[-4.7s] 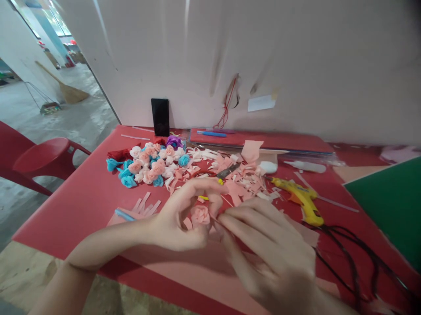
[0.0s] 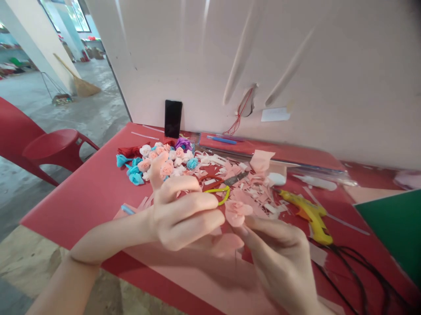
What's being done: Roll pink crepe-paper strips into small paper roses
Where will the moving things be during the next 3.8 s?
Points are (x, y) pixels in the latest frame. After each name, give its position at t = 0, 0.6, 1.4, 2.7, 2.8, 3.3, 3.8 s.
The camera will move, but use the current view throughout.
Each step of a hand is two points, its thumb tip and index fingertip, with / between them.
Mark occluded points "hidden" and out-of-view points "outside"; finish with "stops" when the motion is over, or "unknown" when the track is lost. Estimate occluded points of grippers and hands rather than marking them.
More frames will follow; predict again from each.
left hand: (242, 224)/(214, 218) (225, 206)/(221, 211) (215, 205)/(218, 211) (223, 204)/(219, 208) (220, 202)/(220, 206) (228, 210)/(234, 214) (229, 210)/(241, 191)
right hand: (230, 225)/(226, 239) (240, 221)/(239, 234) (238, 222)/(236, 238) (240, 218)/(235, 228) (242, 221)/(235, 228) (240, 222)/(235, 238) (245, 218)/(237, 240)

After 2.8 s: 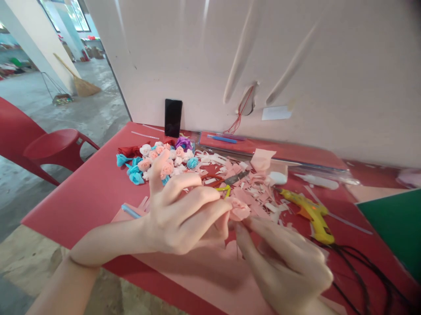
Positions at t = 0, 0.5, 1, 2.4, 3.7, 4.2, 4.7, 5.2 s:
pink crepe-paper rose: (239, 209) (237, 212) (243, 207) (229, 222) (239, 239) (236, 242) (241, 224) (248, 215)
left hand: (220, 201)/(220, 205) (228, 209)/(234, 213) (230, 209)/(242, 190) (234, 233)/(256, 218) (247, 224)/(239, 237) (240, 231)/(234, 237) (231, 199)/(244, 212) (241, 223)/(250, 221)
right hand: (243, 220)/(236, 227) (240, 221)/(236, 238) (245, 218)/(238, 240) unknown

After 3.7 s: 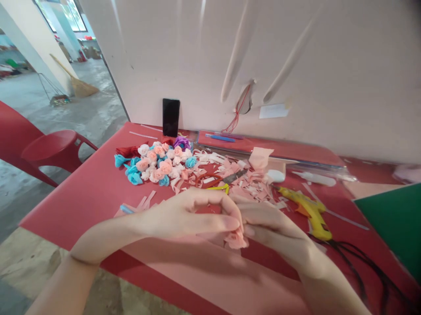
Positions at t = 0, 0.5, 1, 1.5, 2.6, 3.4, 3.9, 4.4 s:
pink crepe-paper rose: (236, 237) (233, 240) (238, 222) (245, 213) (246, 226) (243, 250) (238, 246) (237, 221)
left hand: (243, 222)/(235, 235) (237, 229)/(231, 235) (228, 197)/(241, 210) (237, 221)/(246, 219) (227, 207)/(249, 209) (234, 240)/(225, 243) (227, 236)/(222, 241) (223, 204)/(216, 217)
right hand: (239, 226)/(233, 248) (235, 226)/(230, 248) (239, 217)/(233, 231) (245, 217)/(245, 239) (240, 217)/(226, 225) (241, 243)/(236, 257) (239, 238)/(231, 248) (241, 215)/(228, 219)

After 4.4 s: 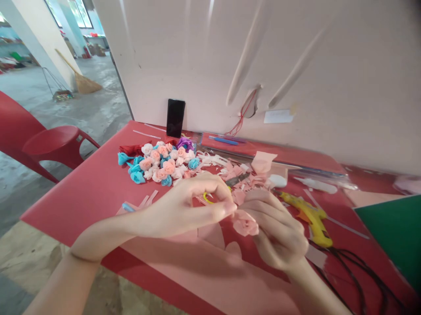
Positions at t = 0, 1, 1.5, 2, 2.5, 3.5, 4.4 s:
pink crepe-paper rose: (245, 224) (239, 231) (245, 227) (251, 219) (244, 216) (282, 195) (281, 194)
left hand: (232, 206)/(224, 219) (235, 209)/(227, 221) (234, 206)/(227, 227) (233, 206)/(237, 212) (251, 222)/(257, 225) unknown
right hand: (247, 218)/(234, 222) (243, 216)/(229, 221) (247, 213)/(231, 213) (251, 210)/(235, 215) (255, 228)/(241, 250) (286, 200)/(275, 221) (293, 201)/(275, 217)

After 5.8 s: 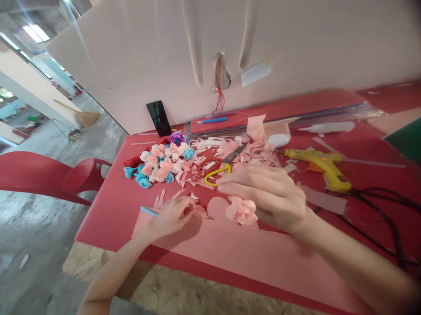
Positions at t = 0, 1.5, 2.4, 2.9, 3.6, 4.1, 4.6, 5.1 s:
pink crepe-paper rose: (241, 211) (240, 209) (235, 206) (231, 201) (230, 195) (230, 201) (218, 188) (221, 193)
pink crepe-paper petal: hidden (201, 184) (213, 186) (213, 181) (204, 179) (195, 187) (188, 179) (193, 183)
right hand: (238, 189)/(222, 195) (229, 195)/(233, 208) (229, 196)/(233, 213) (228, 191)/(231, 171) (229, 188)/(221, 194) (228, 194)/(230, 216) (229, 195)/(219, 204) (219, 201)/(209, 209)

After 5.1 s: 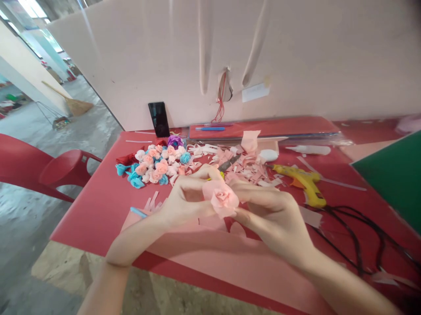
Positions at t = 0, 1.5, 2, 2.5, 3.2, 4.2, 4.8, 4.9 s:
pink crepe-paper rose: (224, 200) (223, 199) (248, 193) (242, 190) (240, 191) (245, 212) (246, 209) (246, 209)
pink crepe-paper petal: (214, 189) (215, 192) (231, 200) (229, 199) (227, 203) (231, 223) (230, 218) (229, 217)
right hand: (225, 207)/(211, 215) (217, 209)/(227, 233) (242, 209)/(238, 216) (236, 206)/(241, 218) (231, 206)/(229, 214) (237, 224)/(233, 242) (240, 224)/(236, 239) (240, 223)/(238, 238)

